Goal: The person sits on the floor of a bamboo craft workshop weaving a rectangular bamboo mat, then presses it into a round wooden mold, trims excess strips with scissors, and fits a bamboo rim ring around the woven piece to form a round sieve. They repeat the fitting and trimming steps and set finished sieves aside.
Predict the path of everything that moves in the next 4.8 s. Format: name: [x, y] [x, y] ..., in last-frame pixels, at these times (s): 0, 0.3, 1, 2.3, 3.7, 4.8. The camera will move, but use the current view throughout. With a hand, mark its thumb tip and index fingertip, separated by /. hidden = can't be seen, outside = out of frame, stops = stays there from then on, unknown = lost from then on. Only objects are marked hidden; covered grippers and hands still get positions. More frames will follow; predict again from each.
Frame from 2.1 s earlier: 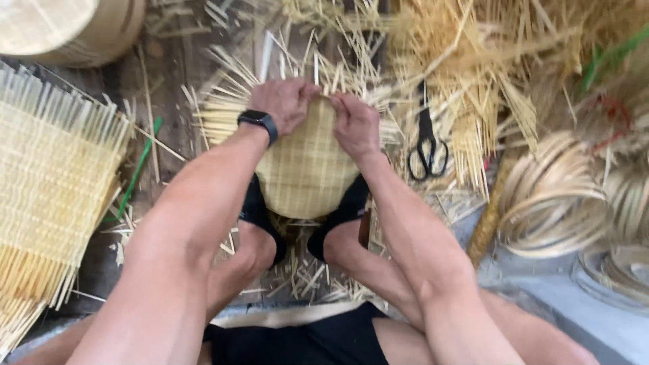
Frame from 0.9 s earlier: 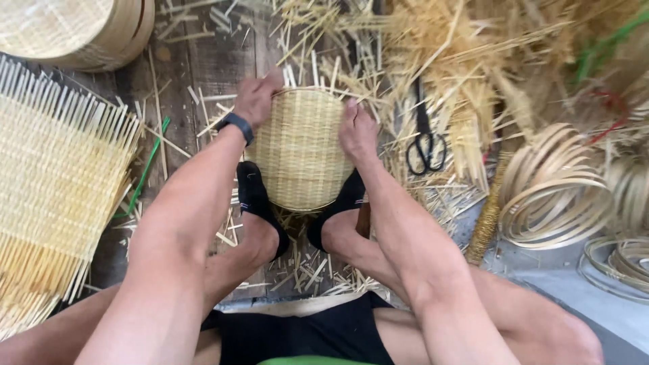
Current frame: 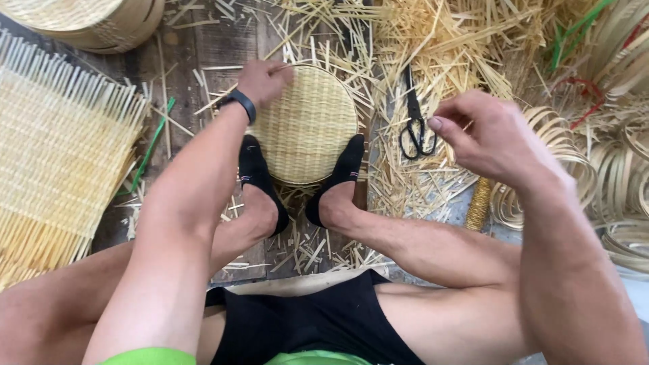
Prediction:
round woven bamboo sieve: [302, 125] [292, 108] [302, 107] [300, 106] [305, 112] [300, 123]
round wooden mold: hidden hidden [302, 105] [300, 105] [305, 111] [300, 123]
black scissors: [414, 112] [414, 112] [400, 105] [359, 117] [366, 102] [343, 94]
left hand: [290, 70]/[283, 59] [274, 42]/[262, 67] [297, 111]/[307, 102] [330, 109]/[275, 80] [316, 142]/[328, 89] [320, 159]/[327, 122]
right hand: [436, 124]/[441, 123] [573, 159]/[576, 150] [402, 140]/[413, 133] [370, 157]/[383, 151] [387, 118]/[402, 113] [374, 87]/[380, 99]

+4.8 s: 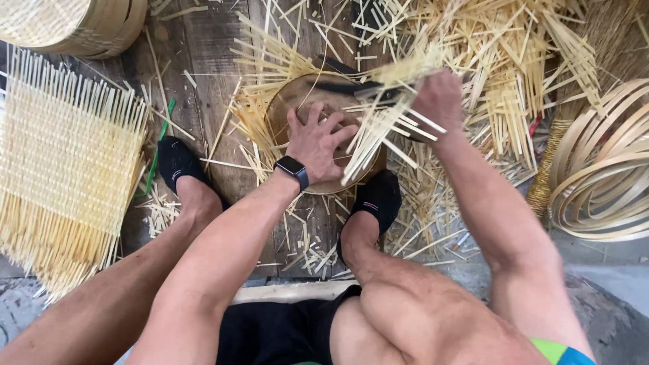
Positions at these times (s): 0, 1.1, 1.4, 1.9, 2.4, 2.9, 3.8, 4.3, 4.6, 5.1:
round woven bamboo sieve: [322, 132] [314, 130] [309, 129] [312, 122] [314, 131] [311, 141] [312, 136] [315, 143] [314, 143] [327, 142]
round wooden mold: [322, 132] [314, 130] [309, 129] [312, 122] [314, 131] [311, 141] [312, 136] [315, 143] [314, 143] [327, 143]
black scissors: [377, 91] hidden hidden hidden [356, 88] [451, 84] [371, 103] [358, 101] [393, 92] [480, 69]
left hand: [344, 172]/[353, 129] [333, 174]/[347, 122] [339, 153]/[319, 103] [351, 142]/[306, 97] [344, 170]/[326, 119] [316, 193]/[333, 143] [306, 181]/[343, 129] [315, 174]/[346, 124] [311, 174]/[348, 128] [347, 79]/[337, 77]
right hand: [419, 78]/[426, 92] [423, 95]/[438, 110] [405, 94]/[419, 95] [400, 97]/[425, 101] [407, 77]/[407, 82] [437, 107]/[441, 108] [430, 124]/[431, 122] [407, 111]/[424, 104] [415, 106]/[431, 116] [389, 139]/[392, 132]

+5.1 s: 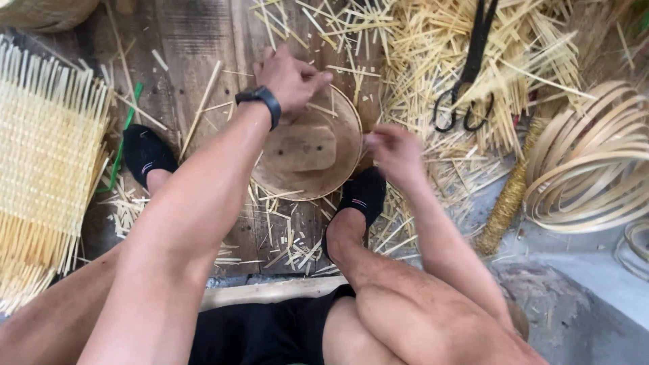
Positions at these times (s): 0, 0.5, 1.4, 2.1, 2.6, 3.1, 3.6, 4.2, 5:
round woven bamboo sieve: [303, 139] [296, 144] [305, 117] [304, 102] [299, 110] [272, 112] [262, 108] outside outside
round wooden mold: [303, 140] [297, 145] [307, 115] [304, 96] [313, 95] [443, 121] [435, 169] [439, 174] [450, 161]
left hand: [326, 72]/[314, 69] [319, 82]/[303, 81] [255, 145]/[261, 143] [299, 162]/[300, 157] [269, 136]/[257, 98] [190, 65]/[216, 88] [313, 139]/[286, 95] [37, 28]/[61, 17] [73, 41]/outside
right hand: [368, 139]/[371, 130] [355, 129]/[359, 129] [346, 154]/[345, 151] [348, 146]/[345, 146] [306, 136]/[359, 93] [475, 135]/[447, 111] [422, 174]/[477, 164] [424, 178]/[483, 170] [448, 172]/[492, 161]

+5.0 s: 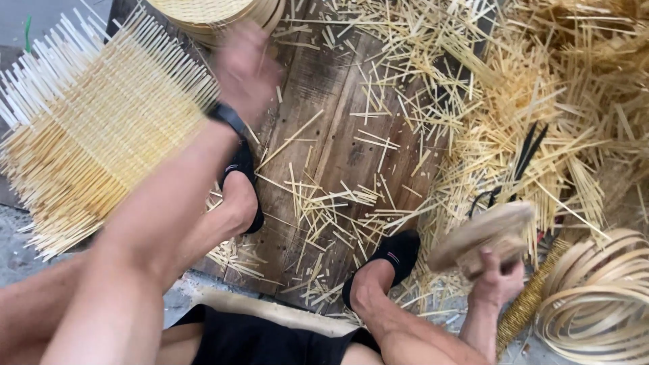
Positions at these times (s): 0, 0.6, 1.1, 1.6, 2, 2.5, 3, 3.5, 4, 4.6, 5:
round wooden mold: [482, 237] [365, 164] [368, 154] hidden hidden hidden hidden hidden hidden hidden hidden
rectangular woven bamboo mat: [117, 122] [117, 122] [106, 66] [400, 159] [406, 158] [394, 151] [406, 148] [403, 148] [376, 165] stops
bamboo rim ring: hidden hidden hidden hidden hidden hidden [643, 313] [647, 312] [539, 161] [417, 122] [417, 250]
left hand: [264, 58]/[266, 31] [240, 130]/[246, 100] [63, 82]/[78, 80] [344, 213]/[375, 207] [354, 175]/[343, 134] [353, 194]/[388, 174] [366, 211]/[400, 175] [370, 212]/[404, 178] [434, 144]/[442, 149] [369, 145]/[390, 151] [379, 124]/[395, 158]
right hand: [480, 245]/[515, 251] [403, 198]/[405, 194] [459, 203]/[457, 201] [476, 181]/[456, 170] [438, 188]/[441, 183] [439, 180]/[444, 178] [589, 271]/[616, 290] [612, 320]/[610, 320] [616, 238]/[595, 237] [395, 146]/[394, 149] [377, 199]/[386, 168]

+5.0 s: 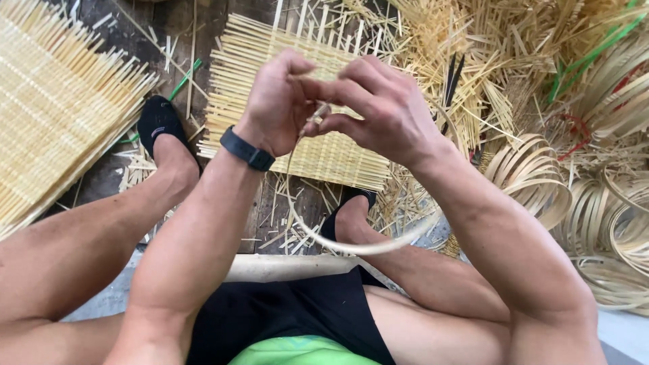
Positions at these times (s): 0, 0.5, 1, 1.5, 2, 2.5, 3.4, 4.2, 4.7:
rectangular woven bamboo mat: [299, 106] [299, 106] [299, 106] [299, 106] [299, 106] [299, 106] [299, 106] [347, 89] [333, 94]
bamboo rim ring: [370, 172] [367, 183] [356, 76] [337, 74] [319, 105] [322, 107] [304, 117] [331, 116] [317, 129]
left hand: [312, 47]/[331, 88] [314, 58]/[316, 121] [247, 25]/[271, 38] [260, 16]/[271, 33] [263, 86]/[260, 80] [273, 87]/[264, 82] [255, 97]/[249, 94] [340, 63]/[336, 64] [333, 69]/[319, 83]
right hand: [324, 129]/[328, 93] [329, 119]/[345, 120] [464, 57]/[434, 72] [416, 74]/[408, 75] [376, 115]/[381, 101] [375, 117]/[376, 122] [358, 126]/[364, 122] [293, 160]/[300, 132] [346, 75]/[342, 76]

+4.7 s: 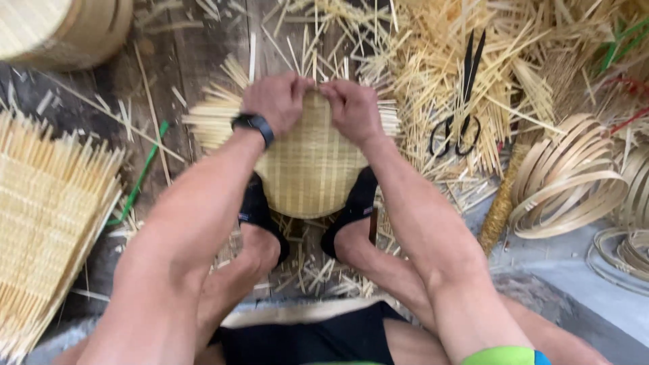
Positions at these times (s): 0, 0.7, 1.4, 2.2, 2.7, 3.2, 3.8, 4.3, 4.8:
round wooden mold: hidden hidden hidden [305, 142] [308, 150] [297, 139] [295, 142] [282, 142] [287, 135]
black scissors: [463, 101] [463, 101] [463, 101] [463, 101] [463, 101] [448, 111] [447, 128] [377, 130] [415, 169]
rectangular woven bamboo mat: [306, 150] [307, 148] [300, 162] [311, 153] [319, 150] [313, 141] [307, 140] [284, 142] [286, 135]
left hand: [313, 80]/[302, 96] [306, 77]/[290, 93] [254, 95]/[256, 116] [296, 191]/[305, 191] [309, 187]/[338, 143] [310, 171]/[317, 120] [323, 145]/[299, 51] [328, 158]/[302, 112] [316, 172]/[311, 113]
right hand: [329, 85]/[326, 85] [351, 81]/[355, 87] [292, 96]/[294, 92] [425, 162]/[427, 159] [480, 97]/[476, 111] [418, 157]/[439, 142] [405, 162]/[404, 176] [361, 149]/[370, 162] [400, 192]/[419, 202]

